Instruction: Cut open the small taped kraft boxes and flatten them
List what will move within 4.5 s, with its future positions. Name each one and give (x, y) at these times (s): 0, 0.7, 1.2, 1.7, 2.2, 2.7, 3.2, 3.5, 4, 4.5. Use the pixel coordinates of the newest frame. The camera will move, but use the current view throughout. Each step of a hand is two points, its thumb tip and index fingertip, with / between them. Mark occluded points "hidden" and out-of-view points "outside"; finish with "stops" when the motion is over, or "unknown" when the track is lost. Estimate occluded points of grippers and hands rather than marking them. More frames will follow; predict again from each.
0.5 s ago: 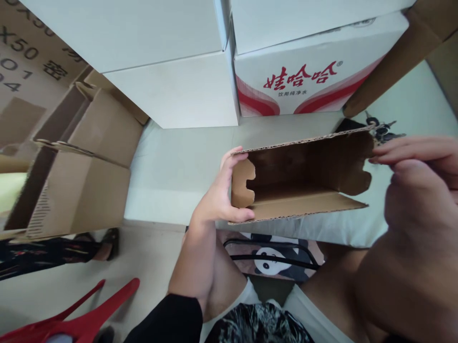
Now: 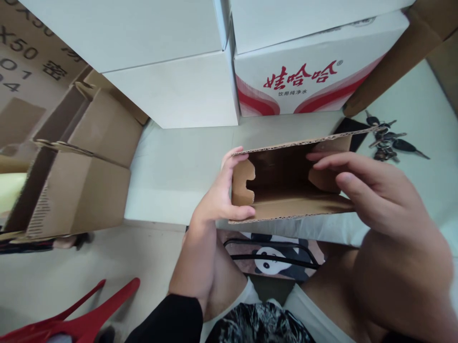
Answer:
small taped kraft box: (295, 179) (288, 155) (288, 156) (289, 162) (288, 163) (287, 170) (283, 164) (282, 161) (283, 161) (280, 170)
left hand: (253, 222)/(248, 156) (224, 197)/(244, 153) (250, 200)/(248, 157) (255, 202)/(243, 180) (256, 195)/(243, 189) (253, 185)/(235, 165) (250, 179)/(249, 158) (248, 174)/(248, 158) (260, 205)/(252, 166) (221, 160)/(231, 158)
right hand: (328, 173)/(314, 173) (310, 173)/(326, 162) (309, 171)/(319, 161) (313, 175)/(326, 186) (315, 172)/(321, 179) (314, 165)/(362, 111) (306, 173)/(311, 152) (304, 183)/(309, 152) (304, 182)/(313, 148) (346, 176)/(321, 139)

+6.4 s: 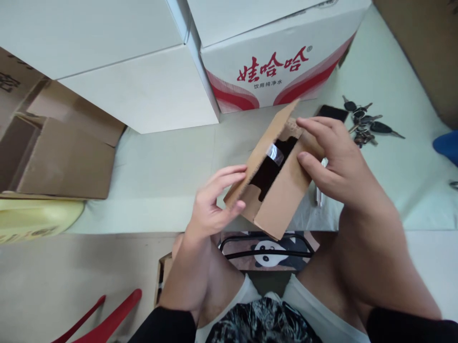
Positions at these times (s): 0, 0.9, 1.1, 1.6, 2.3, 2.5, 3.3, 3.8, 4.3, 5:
white utility knife: (320, 193) (320, 193) (320, 193) (320, 193) (320, 193) (320, 193) (320, 193) (320, 193) (322, 181) hidden
left hand: (244, 207)/(248, 176) (261, 220)/(262, 193) (263, 211)/(263, 195) (250, 195)/(255, 192) (269, 217)/(260, 193) (266, 217)/(259, 194) (270, 217)/(263, 192) (269, 215)/(261, 191) (269, 215)/(262, 190) (267, 212)/(260, 190)
right hand: (298, 156)/(291, 120) (301, 150)/(302, 117) (298, 151)/(295, 123) (299, 152)/(291, 127) (297, 150)/(285, 133) (289, 153)/(283, 134) (311, 142)/(309, 131) (315, 155)/(316, 159) (308, 165)/(308, 158) (305, 170)/(305, 173)

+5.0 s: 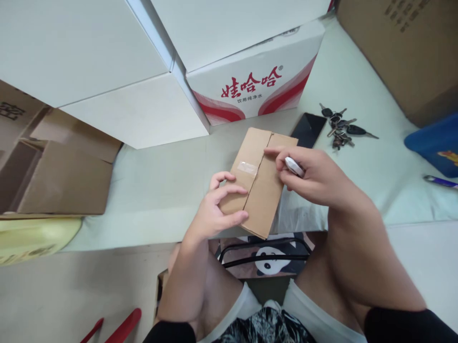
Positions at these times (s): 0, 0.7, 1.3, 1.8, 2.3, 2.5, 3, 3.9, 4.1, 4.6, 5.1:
small taped kraft box: (259, 181) (256, 178) (256, 177) (257, 178) (259, 178) (257, 178) (259, 174) (249, 177) (247, 176) stops
white utility knife: (294, 167) (288, 171) (284, 170) (282, 177) (283, 176) (282, 164) (305, 151) (291, 169) (284, 167) (282, 162) (273, 164)
left hand: (250, 216)/(246, 195) (249, 232)/(237, 181) (232, 219)/(236, 178) (245, 220)/(243, 183) (251, 225)/(246, 187) (247, 218)/(245, 187) (230, 196)/(221, 176) (207, 182)/(208, 179) (205, 183)/(210, 181) (230, 194)/(230, 184) (240, 196)/(240, 180)
right hand: (281, 175)/(281, 177) (279, 178)/(270, 169) (275, 178)/(265, 161) (274, 184)/(257, 172) (275, 180)/(262, 178) (281, 165)/(272, 152) (294, 150)/(295, 137) (278, 177)/(300, 170) (275, 174)/(298, 168) (273, 170)/(290, 166) (270, 170)/(290, 167)

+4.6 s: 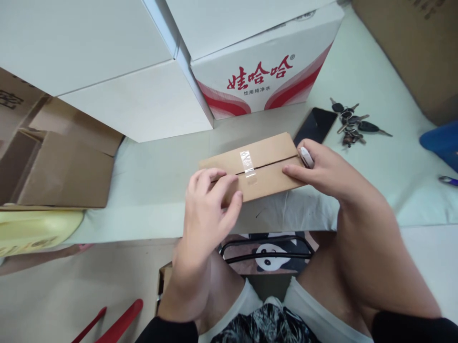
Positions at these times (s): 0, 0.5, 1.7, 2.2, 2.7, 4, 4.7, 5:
white utility knife: (306, 156) (305, 159) hidden (322, 174) (311, 169) (308, 164) (354, 129) (272, 140)
left hand: (235, 190)/(236, 181) (246, 193)/(246, 176) (253, 207)/(256, 184) (252, 204)/(256, 181) (252, 203)/(255, 183) (252, 203)/(256, 183) (253, 205)/(255, 175) (252, 205)/(256, 178)

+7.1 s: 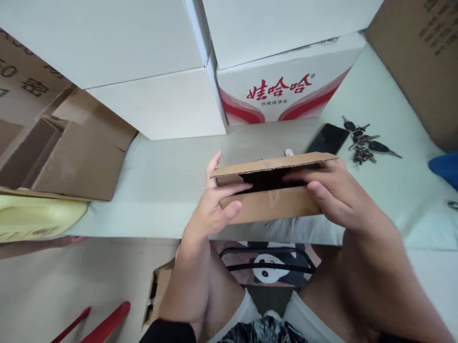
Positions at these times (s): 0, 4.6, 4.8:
small taped kraft box: (273, 189) (239, 156) (241, 136)
left hand: (244, 205)/(250, 188) (210, 158)/(183, 158) (243, 176)/(221, 155)
right hand: (305, 184)/(282, 182) (270, 191)/(266, 185) (289, 187)/(277, 175)

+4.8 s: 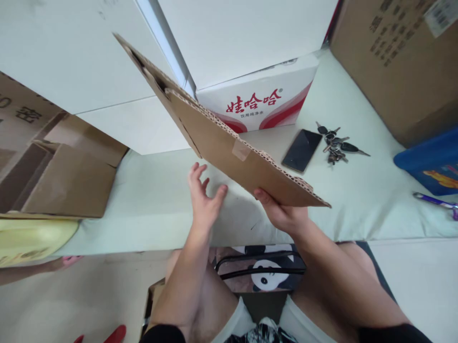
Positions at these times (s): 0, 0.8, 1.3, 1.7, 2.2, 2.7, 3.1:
small taped kraft box: (225, 148) (271, 91) (294, 62) (319, 68) (326, 100) (334, 109) (334, 109)
right hand: (258, 193)/(245, 183) (422, 135)/(430, 110) (371, 136)/(363, 131) (367, 139)/(361, 133) (375, 135)/(365, 133) (290, 169)/(287, 168) (233, 224)/(235, 224)

